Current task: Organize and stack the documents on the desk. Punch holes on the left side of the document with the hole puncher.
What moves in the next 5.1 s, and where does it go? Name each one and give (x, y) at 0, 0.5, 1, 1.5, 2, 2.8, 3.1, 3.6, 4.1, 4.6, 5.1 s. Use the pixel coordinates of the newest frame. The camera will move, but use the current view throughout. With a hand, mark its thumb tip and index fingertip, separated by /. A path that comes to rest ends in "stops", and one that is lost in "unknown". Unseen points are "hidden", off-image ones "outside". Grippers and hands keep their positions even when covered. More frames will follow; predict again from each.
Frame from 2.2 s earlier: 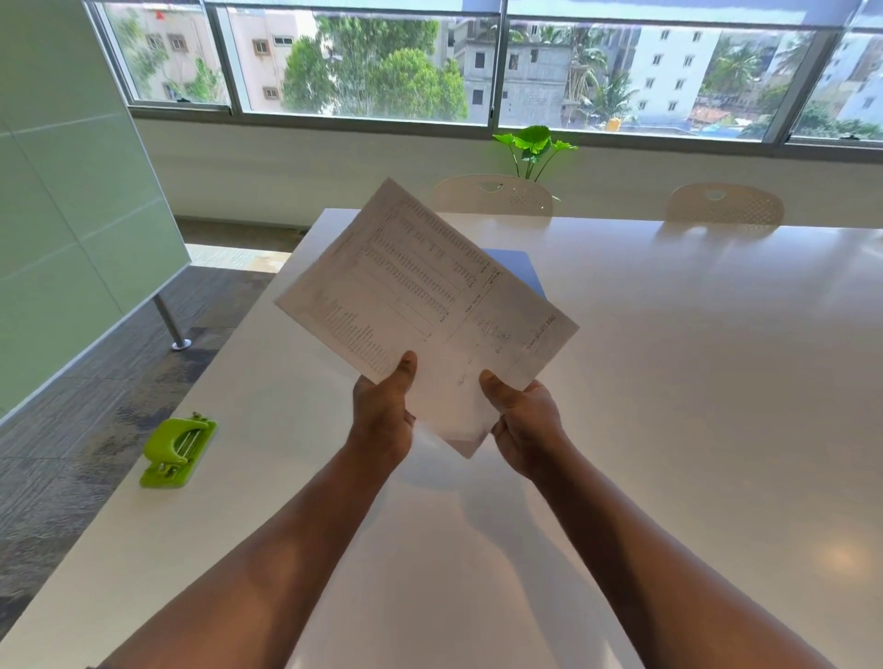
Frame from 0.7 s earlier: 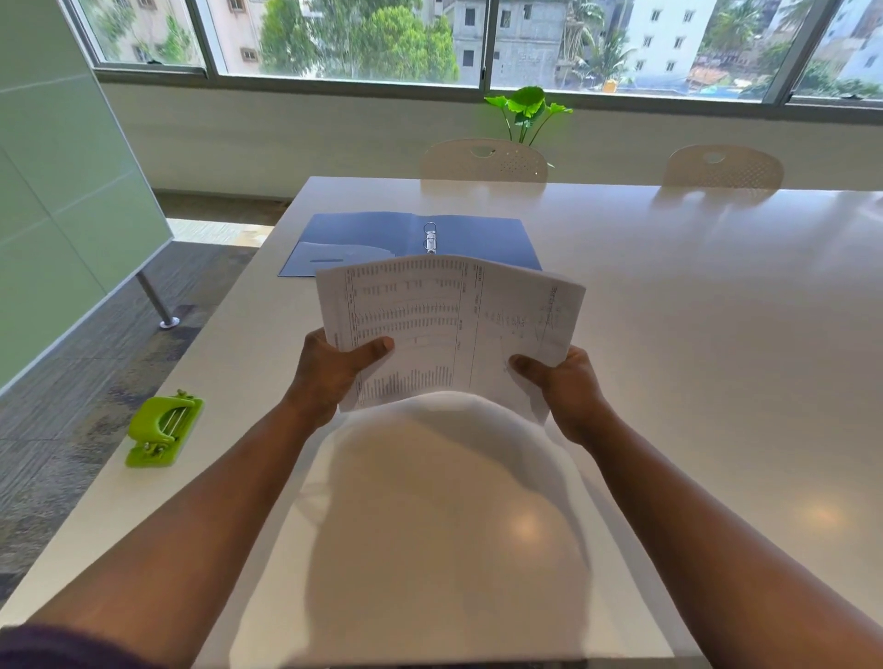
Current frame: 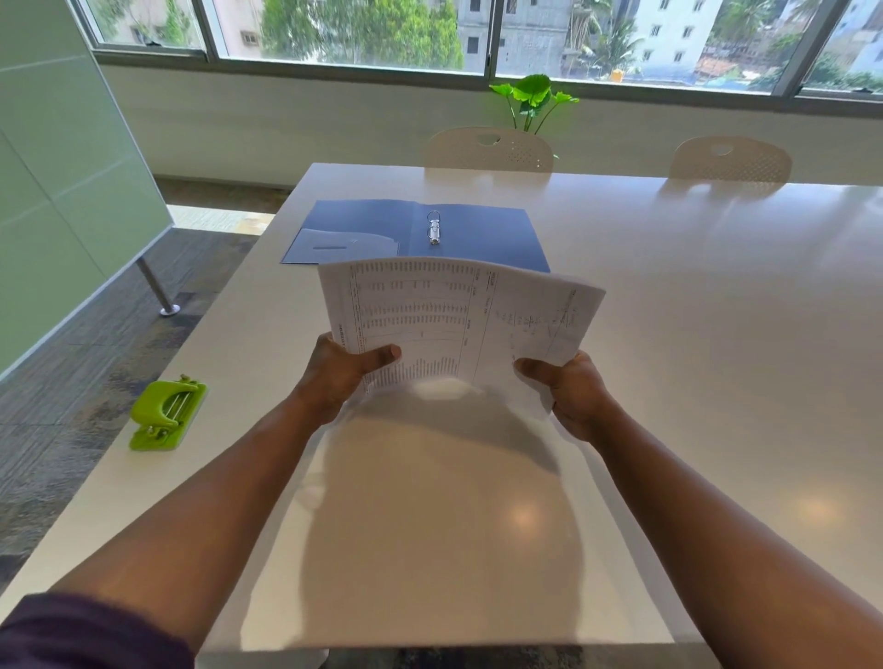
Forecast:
stack of printed documents: (458, 328) (462, 321) (441, 304) (455, 333) (472, 317) (454, 355) (450, 364) (359, 385) (278, 400) (341, 380) (490, 373)
green hole puncher: (167, 412) (167, 412) (167, 412) (167, 412) (167, 412) (167, 412) (167, 412) (167, 412) (157, 412) (223, 395) (384, 358)
left hand: (396, 354)/(388, 325) (392, 340)/(386, 320) (376, 295)/(376, 281) (397, 297)/(404, 282) (410, 307)/(412, 302) (398, 342)/(406, 335) (386, 351)/(375, 350) (249, 359)/(250, 361) (155, 384)/(145, 400) (225, 365)/(209, 382) (384, 336)/(367, 349)
right hand: (517, 371)/(518, 339) (517, 364)/(519, 336) (556, 303)/(561, 292) (502, 319)/(495, 319) (525, 316)/(515, 309) (498, 343)/(487, 342) (492, 351)/(482, 348) (404, 367)/(394, 367) (329, 378)/(320, 377) (384, 362)/(377, 360) (530, 361)/(523, 358)

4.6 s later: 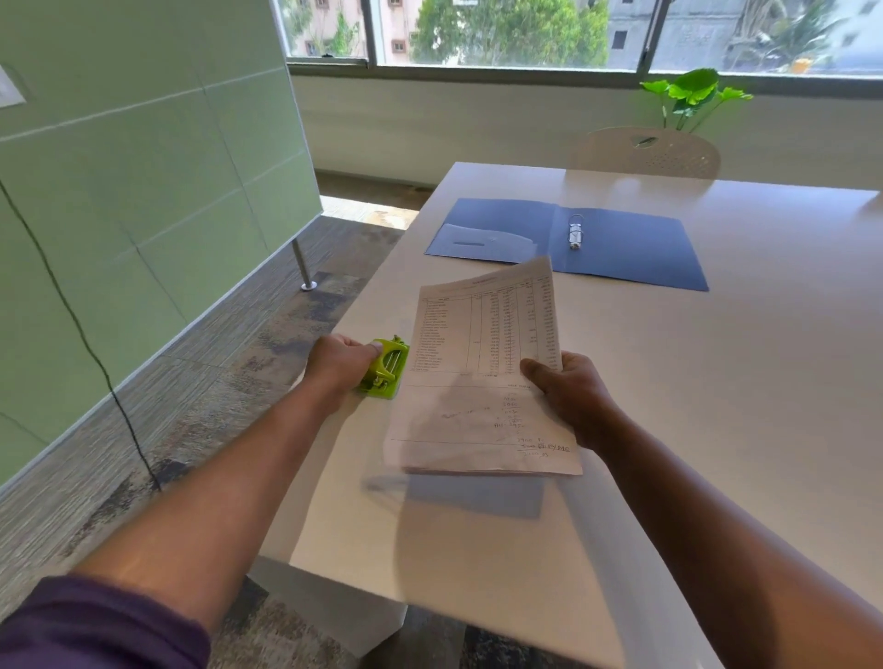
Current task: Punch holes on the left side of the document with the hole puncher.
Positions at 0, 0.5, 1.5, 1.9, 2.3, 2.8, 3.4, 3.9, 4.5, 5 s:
stack of printed documents: (483, 372) (637, 392) stops
green hole puncher: (382, 367) (528, 358) (562, 370) (566, 373) (565, 373) (565, 373) (559, 374) stops
left hand: (381, 341)/(366, 353) (524, 336)/(506, 346) (555, 349)/(538, 373) (557, 355)/(539, 382) (560, 354)/(544, 380) (562, 355)/(542, 381) (560, 356)/(539, 377) (563, 358)/(551, 368) (561, 370)/(526, 370) (558, 373)/(522, 370)
right hand: (528, 362)/(521, 358) (690, 387)/(681, 383) (689, 383)/(686, 385) (687, 383)/(684, 384) (687, 385)/(680, 384) (688, 387)/(679, 385) (687, 387)/(679, 385) (685, 384)/(678, 382) (683, 383)/(674, 386) (687, 381)/(682, 387)

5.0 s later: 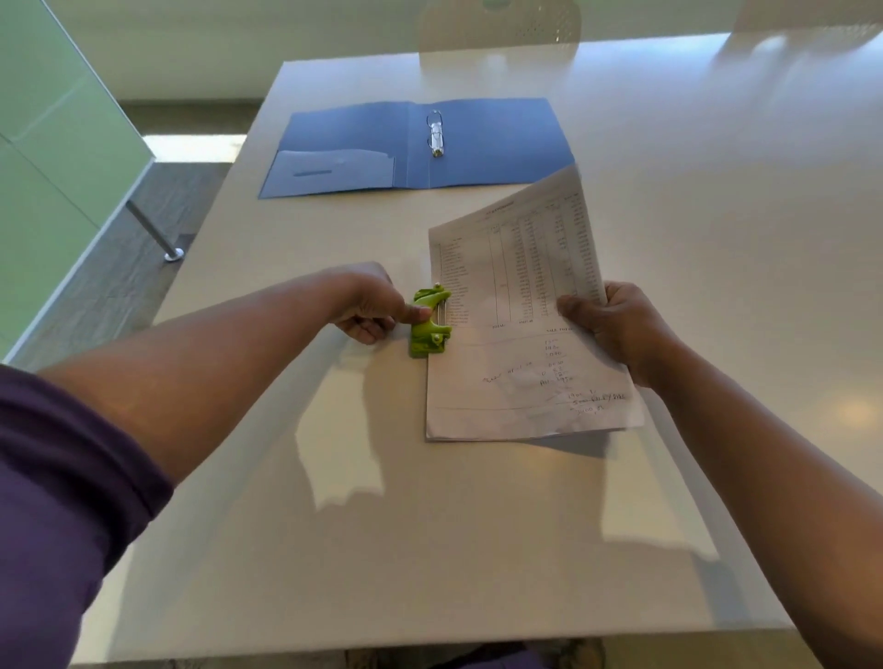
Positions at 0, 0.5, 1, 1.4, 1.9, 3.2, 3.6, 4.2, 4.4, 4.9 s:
stack of printed documents: (519, 320) (525, 320) (534, 320) (591, 316) (681, 315) (748, 331) (756, 332) stops
left hand: (433, 316)/(396, 321) (437, 306)/(408, 320) (438, 305)/(406, 322) (450, 247)/(405, 267) (599, 294)/(590, 289) (698, 321)/(674, 312) (701, 319)/(672, 314) (697, 319)/(672, 314) (697, 315)/(674, 295) (568, 287)/(561, 268)
right hand: (562, 296)/(559, 303) (563, 298)/(559, 303) (576, 299)/(568, 296) (638, 303)/(631, 300) (741, 304)/(729, 300) (774, 298)/(813, 258) (712, 309)/(720, 277) (709, 309)/(720, 275) (714, 303)/(728, 264) (579, 286)/(582, 245)

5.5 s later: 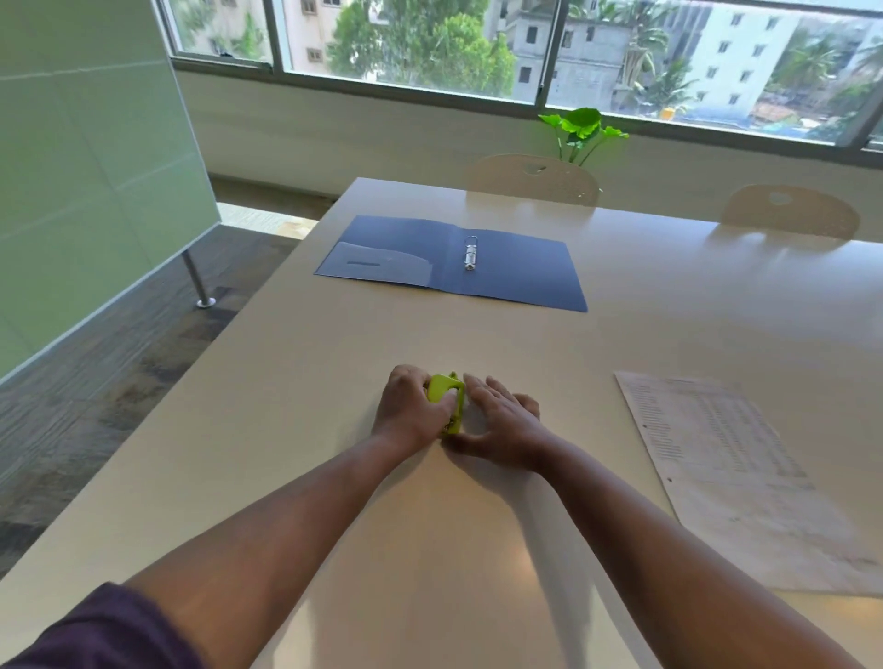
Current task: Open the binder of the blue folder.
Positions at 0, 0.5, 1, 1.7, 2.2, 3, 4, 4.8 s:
green hole puncher: (444, 400) (351, 398) (203, 404) (191, 405) stops
blue ring binder folder: (453, 259) (453, 259) (453, 259) (453, 259) (453, 259) (458, 256) (456, 288) (450, 336)
left hand: (452, 392)/(432, 396) (355, 387)/(342, 400) (207, 391)/(198, 398) (191, 394)/(182, 406) (242, 366)/(219, 349) (460, 315)/(447, 281) (472, 354)/(455, 319) (470, 426)/(449, 379)
right hand: (443, 436)/(466, 372) (339, 434)/(371, 363) (186, 441)/(229, 366) (174, 441)/(219, 371) (261, 401)/(305, 342) (505, 309)/(526, 290) (503, 349)/(523, 327) (512, 421)/(531, 388)

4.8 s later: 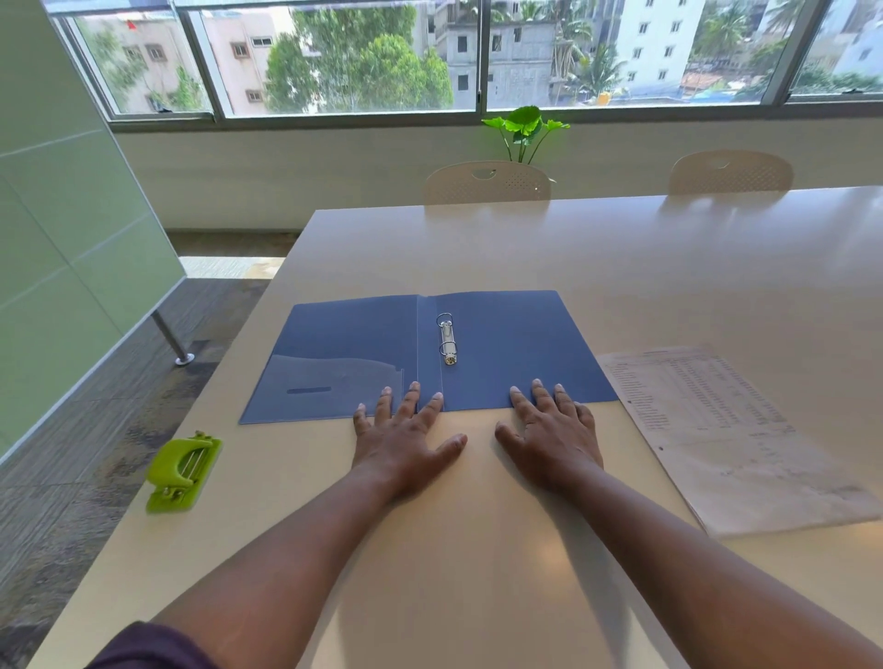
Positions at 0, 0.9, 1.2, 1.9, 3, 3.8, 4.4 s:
blue ring binder folder: (429, 350) (433, 417) (435, 437) (437, 470) (436, 461) stops
left hand: (462, 435)/(435, 393) (476, 542)/(444, 470) (482, 578)/(450, 506) (456, 476)/(441, 422) (461, 463)/(440, 406) (460, 468)/(462, 425) (491, 439)/(486, 426)
right hand: (502, 422)/(515, 386) (465, 429)/(476, 396) (451, 439)/(452, 418) (463, 480)/(455, 465) (466, 464)/(483, 432) (471, 467)/(470, 447) (512, 440)/(498, 448)

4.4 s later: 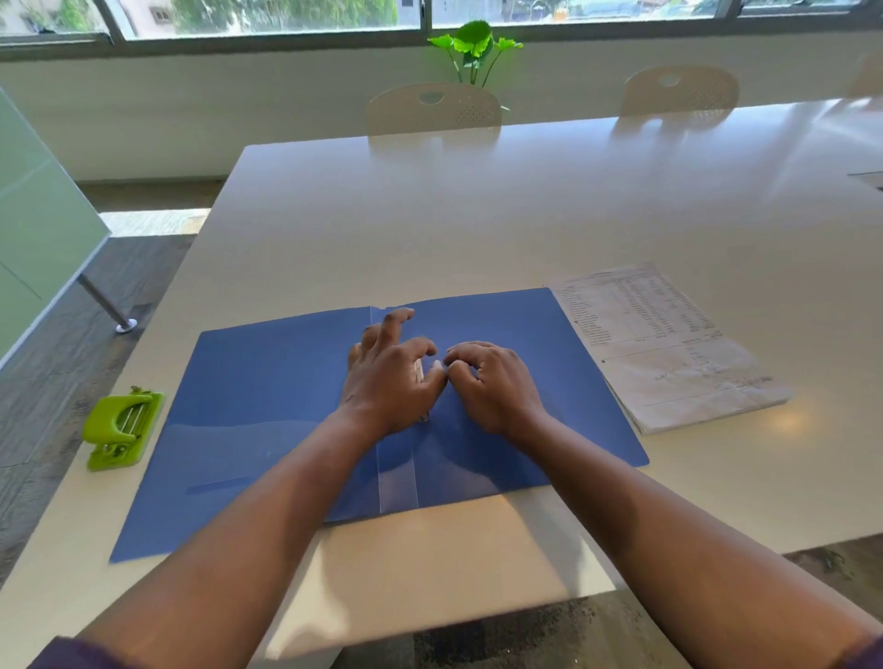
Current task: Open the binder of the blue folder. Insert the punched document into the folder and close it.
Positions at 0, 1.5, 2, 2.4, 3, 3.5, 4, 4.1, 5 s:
stack of printed documents: (662, 345) (648, 343) (649, 344) (657, 338) (688, 275) (603, 231) (563, 263) (566, 256) (487, 325)
left hand: (442, 364)/(438, 354) (630, 368)/(613, 356) (629, 369)/(615, 357) (630, 368)/(615, 355) (603, 297)/(581, 289) (514, 259)/(516, 248) (486, 302)/(494, 285) (486, 302)/(496, 284) (414, 368)/(415, 367)
right hand: (462, 363)/(451, 373) (672, 327)/(715, 334) (687, 336)/(714, 339) (728, 328)/(712, 329) (767, 276)/(761, 278) (635, 296)/(635, 271) (590, 312)/(588, 286) (597, 298)/(592, 284) (526, 330)/(521, 317)

